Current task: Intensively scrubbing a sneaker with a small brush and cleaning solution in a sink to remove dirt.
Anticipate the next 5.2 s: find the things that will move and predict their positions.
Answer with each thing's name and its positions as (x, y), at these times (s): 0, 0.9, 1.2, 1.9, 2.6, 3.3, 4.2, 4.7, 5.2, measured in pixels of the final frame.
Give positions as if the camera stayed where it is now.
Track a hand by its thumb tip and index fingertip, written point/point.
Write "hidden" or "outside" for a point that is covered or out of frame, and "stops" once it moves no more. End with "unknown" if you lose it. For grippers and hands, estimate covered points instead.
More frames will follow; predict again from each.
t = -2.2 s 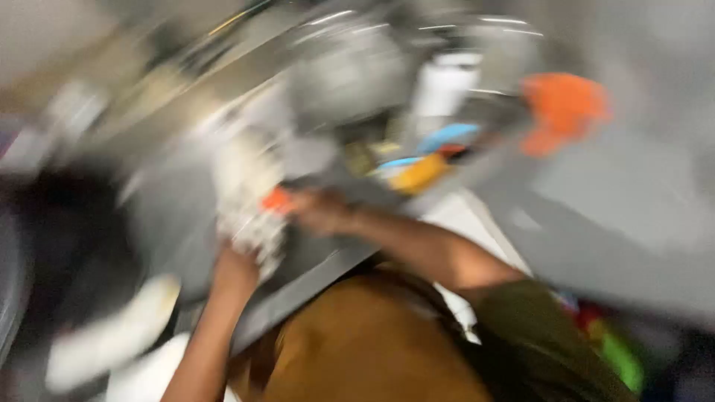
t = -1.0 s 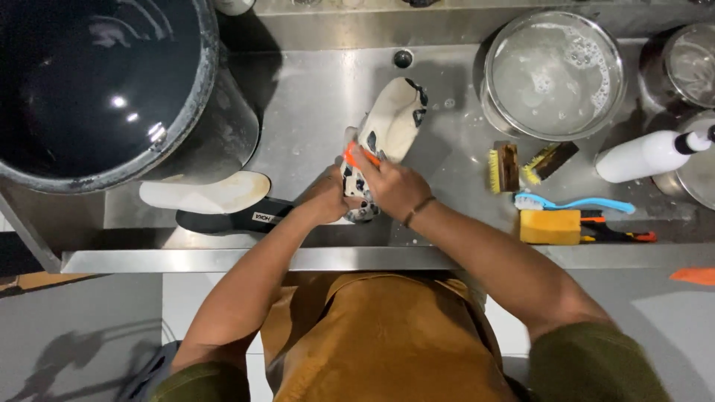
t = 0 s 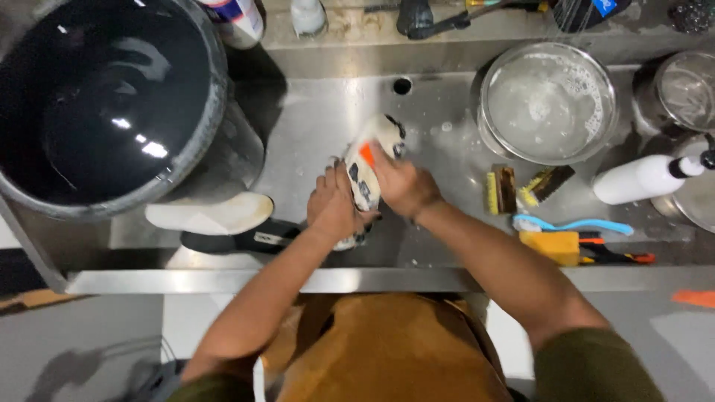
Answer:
white sneaker with black tread: (366, 176) (361, 170) (357, 173) (363, 174) (363, 174) (366, 176) (346, 184) (344, 179) (343, 186)
small orange and black brush: (368, 154) (364, 179) (357, 161) (370, 179) (366, 194) (535, 107) (342, 161) (347, 121) (351, 152)
left hand: (377, 213)/(340, 164) (368, 210)/(336, 173) (363, 208)/(332, 175) (368, 212)/(339, 175) (370, 216)/(337, 184) (352, 212)/(337, 163) (357, 230)/(320, 187) (353, 223)/(317, 178) (348, 228)/(318, 192)
right hand: (378, 170)/(371, 143) (379, 197)/(365, 170) (372, 185)/(358, 155) (385, 201)/(374, 174) (382, 213)/(364, 189) (545, 122)/(555, 115) (352, 152)/(359, 153) (352, 158)/(357, 166) (375, 132)/(387, 145)

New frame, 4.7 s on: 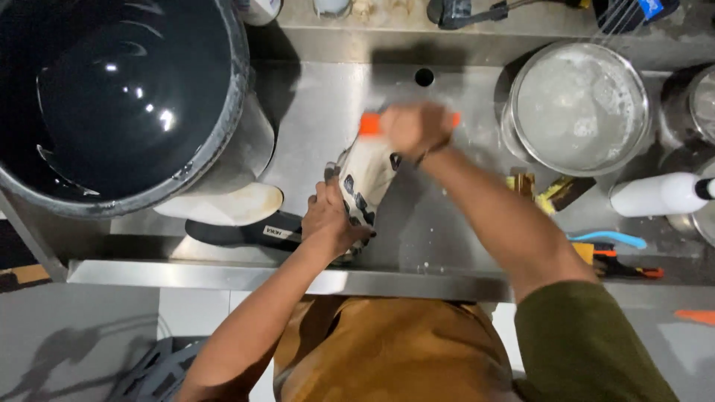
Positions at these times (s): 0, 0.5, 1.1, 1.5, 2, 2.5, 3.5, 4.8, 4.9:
small orange and black brush: (371, 124) (370, 155) (366, 159) (384, 125) (364, 163) (377, 138) (376, 202) (380, 177) (405, 132)
left hand: (371, 232)/(335, 182) (366, 237)/(336, 197) (365, 234)/(343, 167) (363, 232)/(344, 172) (364, 234)/(337, 174) (367, 234)/(341, 181) (373, 234)/(350, 169) (364, 235)/(347, 166) (361, 234)/(344, 170)
right hand: (373, 164)/(378, 173) (397, 135)/(408, 151) (383, 146)/(393, 154) (410, 106)/(414, 124) (383, 141)/(387, 149) (397, 121)/(414, 129) (392, 183)/(400, 195) (395, 160)/(408, 167) (431, 131)/(439, 134)

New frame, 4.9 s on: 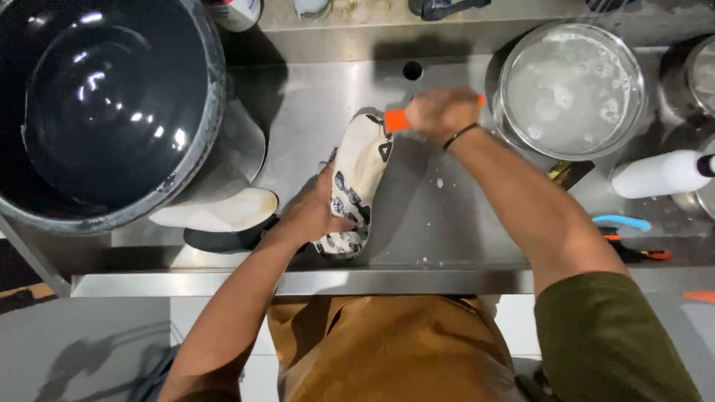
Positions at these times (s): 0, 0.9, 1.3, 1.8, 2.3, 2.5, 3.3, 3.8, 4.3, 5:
white sneaker with black tread: (355, 184) (351, 183) (354, 183) (357, 188) (362, 185) (361, 186) (362, 183) (361, 182) (360, 189) (370, 177)
small orange and black brush: (395, 121) (385, 133) (381, 121) (389, 145) (386, 162) (376, 173) (381, 134) (367, 179) (437, 117) (377, 129)
left hand: (353, 228)/(332, 164) (351, 223)/(327, 161) (356, 223)/(329, 161) (358, 235)/(332, 172) (368, 226)/(332, 166) (368, 220)/(327, 165) (369, 223)/(334, 169) (368, 221)/(331, 166) (366, 224)/(329, 170) (380, 207)/(343, 160)
right hand: (421, 118)/(430, 120) (402, 103)/(402, 116) (406, 107)/(416, 108) (410, 130)/(414, 139) (409, 150)/(418, 166) (403, 166)/(407, 179) (401, 117)/(416, 139) (386, 169)/(395, 181) (442, 138)/(453, 139) (385, 153)/(385, 121)

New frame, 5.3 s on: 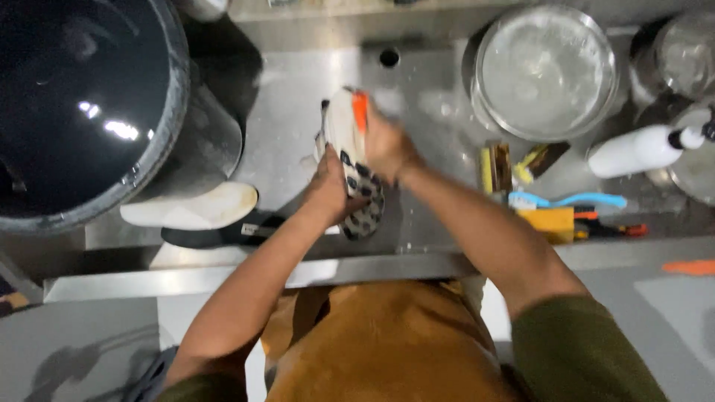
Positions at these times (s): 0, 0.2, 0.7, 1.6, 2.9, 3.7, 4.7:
white sneaker with black tread: (352, 163) (347, 158) (349, 159) (348, 152) (344, 177) stops
small orange and black brush: (360, 108) (354, 146) (355, 126) (357, 148) (423, 77) (377, 129) (364, 154)
left hand: (366, 199)/(327, 147) (360, 201)/(321, 144) (359, 201)/(323, 147) (354, 195)/(321, 142) (352, 103)/(350, 103) (336, 117)/(349, 102) (343, 124)/(355, 109)
right hand: (369, 127)/(360, 95) (369, 166)/(368, 137) (366, 152)/(364, 118) (370, 173)/(362, 139) (452, 91)/(446, 90) (400, 110)/(412, 125) (381, 130)/(399, 146)

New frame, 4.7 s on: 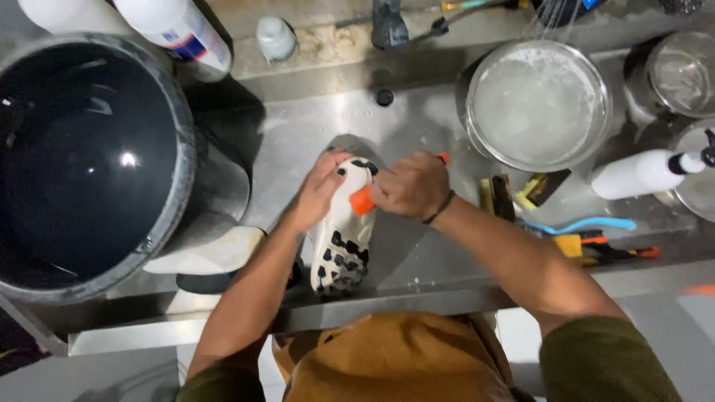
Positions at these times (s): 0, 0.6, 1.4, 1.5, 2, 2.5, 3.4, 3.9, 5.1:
small orange and black brush: (362, 201) (362, 204) (507, 123) (497, 123) (372, 222) (380, 204) (398, 204) (492, 117) (373, 176)
left hand: (341, 173)/(352, 157) (338, 176)/(351, 158) (319, 177)/(328, 161) (320, 174)/(330, 164) (347, 165)/(358, 165) (350, 152)/(361, 153) (365, 171)/(375, 166) (343, 188)/(347, 155) (344, 181)/(345, 160)
right hand: (377, 178)/(395, 192) (372, 185)/(394, 192) (535, 109)/(540, 124) (534, 116)/(540, 138) (365, 209)/(397, 200) (364, 166)/(382, 178) (380, 192)/(394, 175) (509, 118)/(529, 111) (390, 204)/(381, 175)

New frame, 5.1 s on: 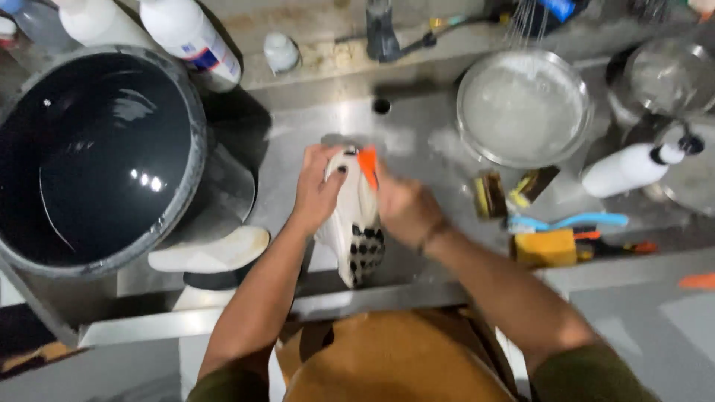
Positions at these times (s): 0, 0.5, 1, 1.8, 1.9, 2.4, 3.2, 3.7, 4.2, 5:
white sneaker with black tread: (354, 214) (344, 210) (343, 213) (350, 209) (347, 211) (360, 213) (346, 225) (370, 220) (363, 223) (344, 205)
small orange and black brush: (368, 163) (354, 166) (357, 181) (360, 155) (359, 191) (371, 178) (507, 115) (401, 160) (385, 159) (508, 120)
left hand: (342, 170)/(343, 151) (327, 164)/(326, 149) (328, 165)/(327, 150) (334, 160)/(339, 144) (327, 162)/(330, 147) (344, 165)/(353, 145) (346, 202)/(339, 170) (378, 201)/(368, 155) (368, 207)/(359, 161) (345, 205)/(327, 154)
right hand: (384, 189)/(375, 162) (368, 194)/(362, 162) (370, 204)/(364, 173) (377, 176)/(370, 146) (375, 216)/(367, 182) (391, 199)/(377, 171) (529, 110)/(531, 121) (421, 143)/(441, 154) (410, 153)/(418, 153) (527, 111)/(529, 119)

